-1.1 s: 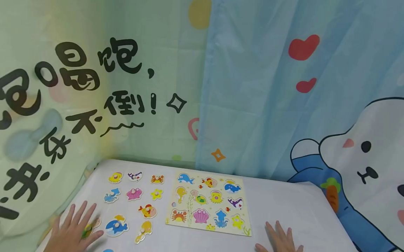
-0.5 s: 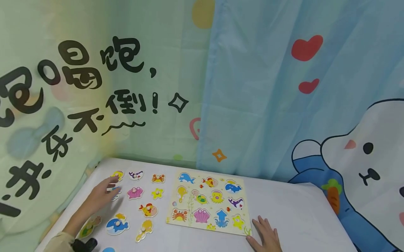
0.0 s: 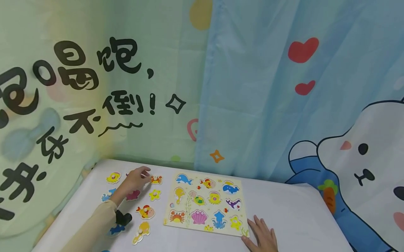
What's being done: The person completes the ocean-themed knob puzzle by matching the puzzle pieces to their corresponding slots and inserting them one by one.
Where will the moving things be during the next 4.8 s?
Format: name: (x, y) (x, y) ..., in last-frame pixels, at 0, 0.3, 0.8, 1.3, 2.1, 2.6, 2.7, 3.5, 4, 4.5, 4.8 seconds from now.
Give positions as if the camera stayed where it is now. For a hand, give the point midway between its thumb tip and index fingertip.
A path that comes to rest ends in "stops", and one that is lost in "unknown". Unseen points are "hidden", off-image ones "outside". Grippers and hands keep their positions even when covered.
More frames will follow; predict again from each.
orange crab puzzle piece: (156, 180) (157, 180) (157, 180) (157, 179) (174, 198) (180, 216) stops
left hand: (161, 172) (167, 177) (167, 177) (167, 178) (182, 194) (188, 212) (188, 213) (187, 214) (188, 214) (170, 189) (164, 192)
right hand: (249, 224) (248, 222) (247, 221) (247, 212) stops

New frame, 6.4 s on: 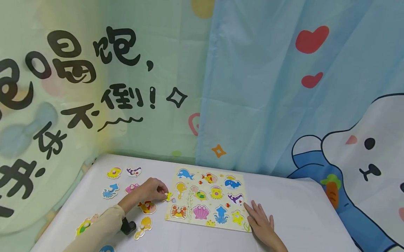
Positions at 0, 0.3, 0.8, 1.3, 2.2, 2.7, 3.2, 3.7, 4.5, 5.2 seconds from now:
yellow starfish puzzle piece: (169, 197) (180, 193) (223, 211) (239, 219) stops
left hand: (178, 193) (189, 193) (229, 206) (246, 216) (244, 215) (248, 211) (224, 186) (177, 163) (144, 172) (147, 169)

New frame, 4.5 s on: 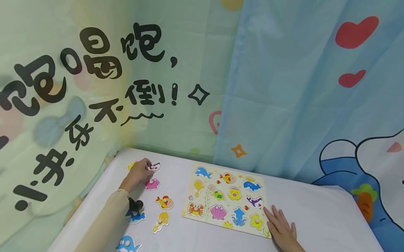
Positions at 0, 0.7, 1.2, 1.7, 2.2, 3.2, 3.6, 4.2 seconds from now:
purple whale puzzle piece: (153, 167) (156, 165) (181, 166) (203, 172) (227, 183) (257, 203) stops
left hand: (162, 168) (165, 165) (188, 165) (209, 171) (232, 182) (262, 202) stops

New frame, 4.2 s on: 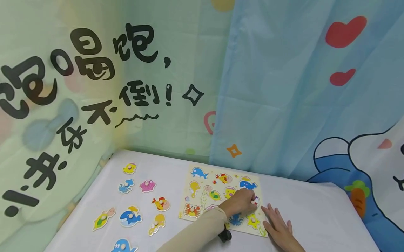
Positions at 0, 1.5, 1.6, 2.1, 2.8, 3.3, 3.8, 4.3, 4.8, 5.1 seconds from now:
round yellow sea creature puzzle piece: (129, 168) (131, 167) (131, 167) (131, 168) (131, 167) (151, 164) (191, 170) (218, 186) (232, 194) (232, 194)
left hand: (261, 201) (144, 165) (144, 166) (144, 167) (143, 165) (161, 162) (199, 168) (224, 182) (239, 192) (239, 193)

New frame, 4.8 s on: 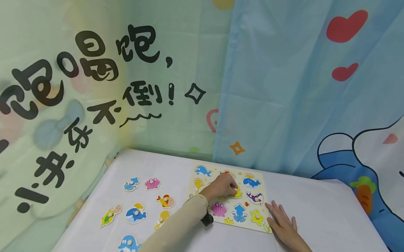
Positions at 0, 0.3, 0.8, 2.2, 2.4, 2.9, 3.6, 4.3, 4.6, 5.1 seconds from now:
pink shell puzzle piece: (152, 183) (152, 183) (152, 183) (152, 183) (152, 183) (153, 184) (154, 183) (180, 185) (202, 197) (223, 210)
left hand: (242, 190) (242, 190) (241, 190) (194, 167) (180, 166) (167, 177) (164, 181) (189, 182) (211, 193) (231, 206)

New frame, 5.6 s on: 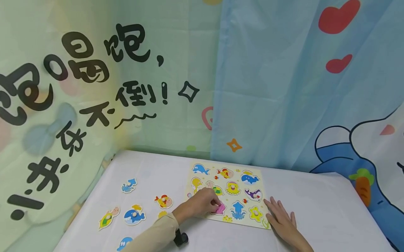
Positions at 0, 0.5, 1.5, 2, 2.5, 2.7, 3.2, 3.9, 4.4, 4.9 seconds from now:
red and yellow fish puzzle piece: (163, 201) (163, 201) (163, 201) (165, 202) (165, 202) (165, 193) (182, 179) (223, 173) stops
left hand: (228, 204) (228, 204) (186, 186) (176, 195) (175, 197) (174, 189) (191, 176) (230, 171) (236, 171) (236, 171)

